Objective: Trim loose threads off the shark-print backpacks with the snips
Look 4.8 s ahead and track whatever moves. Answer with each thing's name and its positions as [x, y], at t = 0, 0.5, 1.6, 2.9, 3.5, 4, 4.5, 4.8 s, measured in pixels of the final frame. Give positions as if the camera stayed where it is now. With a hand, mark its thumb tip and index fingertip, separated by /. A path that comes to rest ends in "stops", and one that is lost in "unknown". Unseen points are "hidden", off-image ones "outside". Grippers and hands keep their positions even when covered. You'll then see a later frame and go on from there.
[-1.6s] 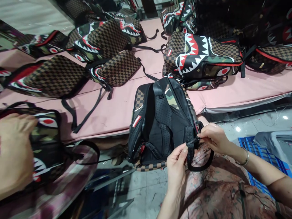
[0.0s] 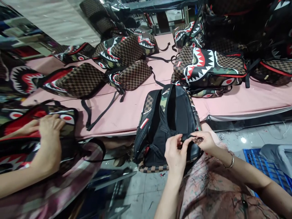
checkered shark-print backpack with black straps: [167, 127] [168, 127] [169, 127] [169, 127] [164, 132] [164, 134] [154, 106] [146, 90]
red-handled thread snips: [198, 140] [202, 146] [210, 142] [205, 140] [208, 129] hidden hidden hidden
left hand: [186, 139]/[182, 137] [188, 138]/[187, 143] [197, 145]/[197, 144] [190, 137]/[184, 147] [176, 150]/[181, 149] unknown
right hand: [191, 139]/[188, 140] [197, 143]/[196, 146] [207, 143]/[205, 143] [205, 143]/[203, 140] [201, 126]/[202, 127] [187, 99]/[185, 102] [191, 98]/[193, 79] [186, 112]/[189, 98]

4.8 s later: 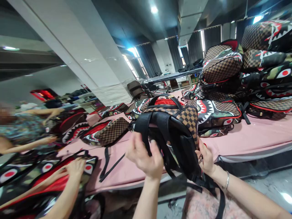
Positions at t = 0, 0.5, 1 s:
checkered shark-print backpack with black straps: [172, 139] [173, 136] [179, 136]
red-handled thread snips: hidden [206, 161] [226, 162]
left hand: [157, 141]/[139, 133] [193, 141]/[187, 141] [197, 146]/[197, 150]
right hand: [197, 151]/[199, 140] [203, 156]/[201, 143] [219, 150]/[213, 157]

